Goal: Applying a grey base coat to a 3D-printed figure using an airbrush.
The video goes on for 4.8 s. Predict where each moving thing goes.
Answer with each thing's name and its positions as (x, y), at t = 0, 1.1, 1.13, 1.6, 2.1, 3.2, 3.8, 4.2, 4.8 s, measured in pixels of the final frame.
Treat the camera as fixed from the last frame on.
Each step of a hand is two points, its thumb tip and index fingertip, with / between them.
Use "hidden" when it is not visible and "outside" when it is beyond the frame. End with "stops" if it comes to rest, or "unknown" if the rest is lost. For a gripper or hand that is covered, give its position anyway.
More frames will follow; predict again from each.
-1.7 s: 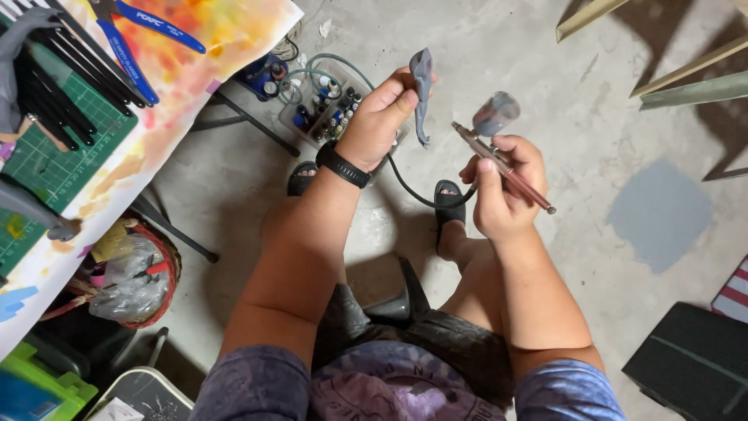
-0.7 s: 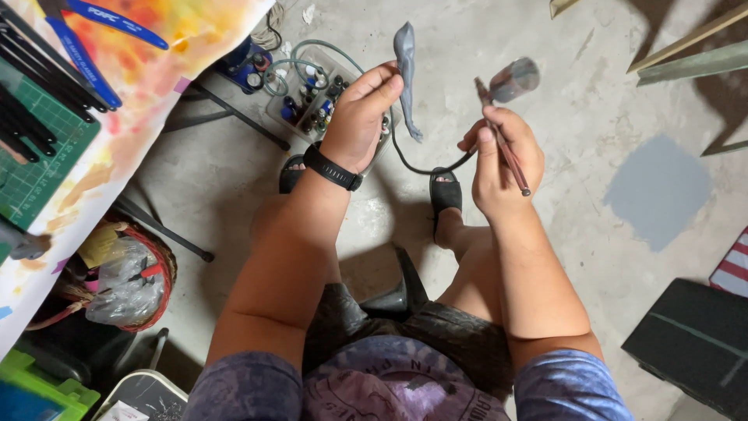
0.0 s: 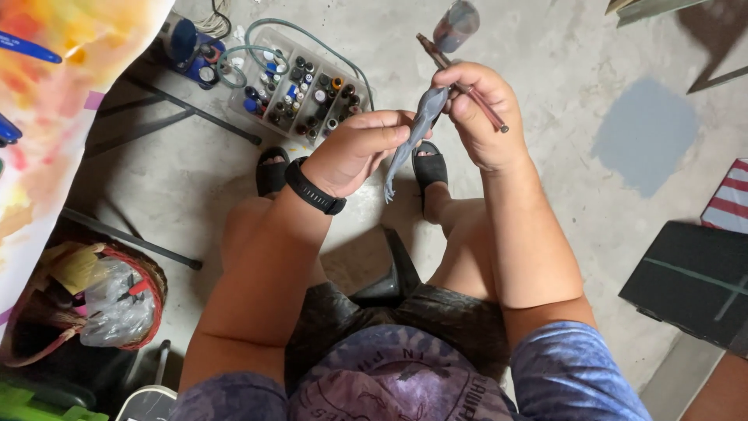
airbrush with paint cup and red handle: (456, 72) (448, 69) (447, 69) (445, 74) (478, 87) (445, 119) (481, 98) (468, 82) (447, 93)
grey 3D-printed figure arm: (417, 132) (415, 108) (415, 108) (410, 104) (389, 85) (374, 78) (375, 81) (366, 81) (366, 87)
left hand: (408, 130)/(429, 124) (404, 115)/(401, 122) (404, 114)/(400, 122) (400, 109)/(399, 115) (382, 92)/(385, 95) (369, 87)/(373, 72) (371, 88)/(378, 69) (362, 85)/(373, 72) (362, 87)/(375, 83)
right hand: (457, 102)/(439, 81) (405, 125)/(428, 56) (404, 126)/(427, 56) (405, 126)/(423, 65) (459, 108)/(454, 106) (415, 145)/(419, 140) (441, 124)/(453, 119) (426, 118)/(453, 100) (405, 134)/(434, 110)

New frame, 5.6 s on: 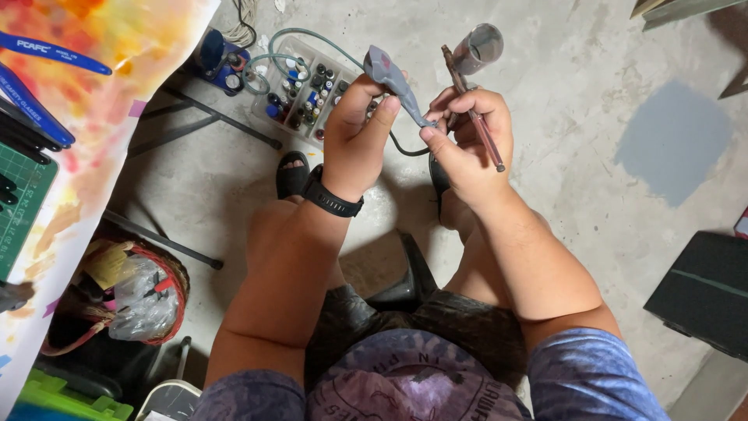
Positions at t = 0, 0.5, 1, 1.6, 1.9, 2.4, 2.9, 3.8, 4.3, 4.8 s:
airbrush with paint cup and red handle: (470, 97) (474, 94) (515, 83) (497, 118) (494, 113) (490, 112) (492, 116) (486, 123) (489, 121) (492, 104)
grey 3D-printed figure arm: (396, 87) (392, 85) (398, 92) (413, 111) (421, 120) stops
left hand: (393, 99)/(403, 88) (396, 100)/(398, 94) (398, 103)/(394, 90) (423, 114)/(413, 106) (428, 115)/(419, 105) (426, 115)/(422, 108) stops
right hand: (426, 130)/(457, 110) (433, 124)/(461, 103) (478, 106)/(499, 98) (457, 138)/(471, 136) (458, 136)/(471, 132) (456, 132)/(464, 130) (453, 133)/(464, 132) (451, 133)/(457, 135) (453, 131)/(459, 134) (446, 120)/(469, 118)

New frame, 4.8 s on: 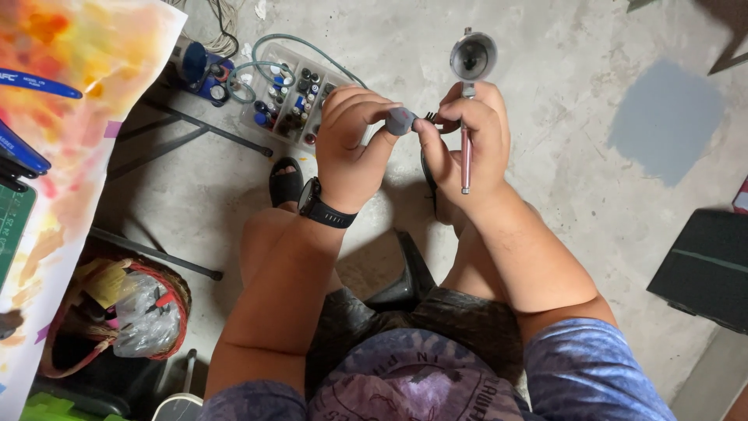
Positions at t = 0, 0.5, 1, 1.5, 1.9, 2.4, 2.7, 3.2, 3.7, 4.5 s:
airbrush with paint cup and red handle: (467, 99) (457, 100) (480, 114) (454, 108) (447, 107) (452, 106) (468, 120) (498, 120) (506, 121) (513, 109)
grey 3D-printed figure arm: (402, 120) (405, 115) (386, 102) (399, 108) (398, 106) (398, 106) (384, 101) (375, 95) (376, 91) (372, 89)
left hand: (408, 117)/(398, 112) (408, 117)/(396, 114) (399, 116)/(389, 110) (410, 118)/(392, 120) (409, 119)/(390, 120) (408, 120)/(393, 119) (394, 111)/(378, 109) (383, 104)/(373, 111) (381, 96)/(376, 102) (375, 92)/(373, 99)
right hand: (423, 118)/(445, 115) (428, 108)/(438, 107) (436, 129)/(455, 130) (413, 121)/(431, 117) (410, 121)/(427, 118) (413, 121)/(431, 117) (421, 129)/(441, 135) (453, 138)/(481, 139) (463, 141)/(488, 142) (473, 129)/(501, 127)

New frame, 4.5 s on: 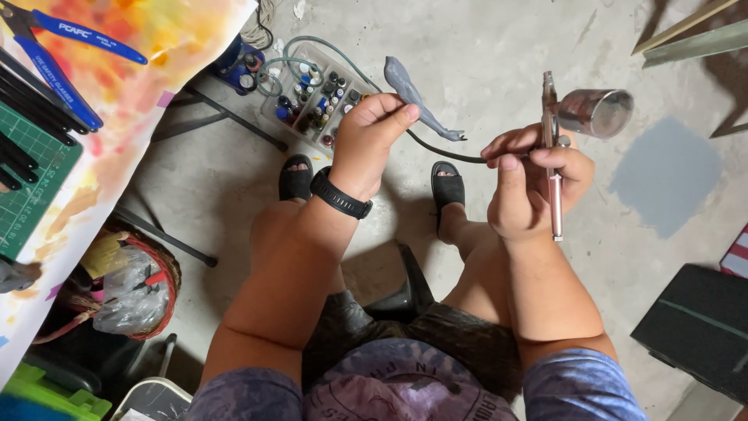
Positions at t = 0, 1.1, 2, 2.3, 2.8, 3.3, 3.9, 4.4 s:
airbrush with paint cup and red handle: (554, 140) (555, 107) (513, 98) (497, 100) (495, 101) (510, 92) stops
grey 3D-printed figure arm: (415, 102) (391, 92) (395, 89) (405, 95) (410, 98) (414, 107) (402, 129) (402, 125)
left hand: (418, 105)/(414, 112) (398, 93)/(392, 102) (400, 89)/(399, 95) (404, 100)/(408, 102) (415, 100)/(415, 100) (420, 110)/(424, 106) (411, 137)/(429, 143) (412, 130)/(435, 124)
right hand: (511, 154)/(540, 156) (521, 115)/(544, 112) (479, 115)/(504, 99) (485, 113)/(495, 104) (489, 114)/(496, 99) (497, 108)/(511, 92) (498, 107)/(511, 96) (500, 105)/(514, 90)

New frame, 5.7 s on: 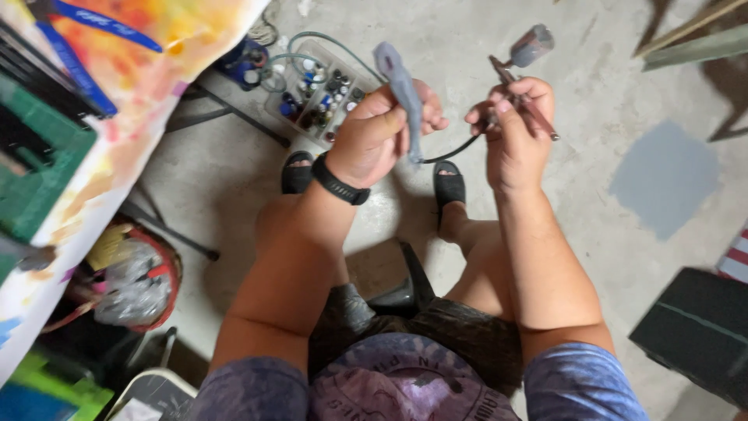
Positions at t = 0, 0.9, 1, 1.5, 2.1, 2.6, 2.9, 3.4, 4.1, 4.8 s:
airbrush with paint cup and red handle: (519, 90) (498, 69) (499, 70) (510, 72) (508, 72) (515, 69) (527, 67) (564, 65) (551, 59) (559, 61)
grey 3D-printed figure arm: (404, 96) (26, 53) outside (37, 56) (14, 83) stops
grey 3D-printed figure body: (21, 251) (21, 251) (21, 251) (21, 251) outside outside (188, 339) (418, 82) (423, 79) (440, 93)
left hand: (413, 107)/(429, 101) (22, 82)/(28, 74) outside (12, 92)/(18, 62) outside outside (263, 155)/(180, 85) (415, 93)/(402, 54) (435, 100)/(416, 73) (432, 114)/(430, 79)
right hand: (499, 103)/(515, 91) (483, 81)/(493, 66) (484, 80)/(494, 67) (493, 84)/(504, 71) (493, 84)/(503, 70) (497, 82)/(508, 69) (507, 76)/(521, 67) (558, 70)/(550, 64) (545, 61)/(536, 53) (551, 63)/(543, 56)

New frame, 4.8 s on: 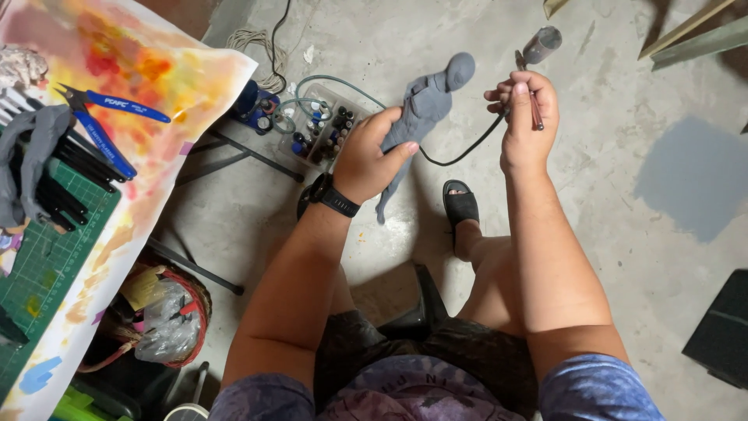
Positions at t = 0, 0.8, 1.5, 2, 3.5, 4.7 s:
airbrush with paint cup and red handle: (531, 82) (522, 93) (509, 105) (504, 113) (501, 101) (495, 97)
grey 3D-printed figure body: (410, 126) (471, 176) (464, 171) (463, 172) (439, 136) (434, 138)
left hand: (411, 145)/(407, 113) (451, 180)/(467, 187) (458, 179)/(465, 162) (450, 178)/(466, 155) (440, 158)/(423, 113) (443, 159)/(424, 117)
right hand: (522, 85)/(515, 79) (528, 123)/(512, 100) (503, 140)/(495, 116) (503, 143)/(488, 123) (498, 121)/(487, 101) (488, 115)/(479, 95)

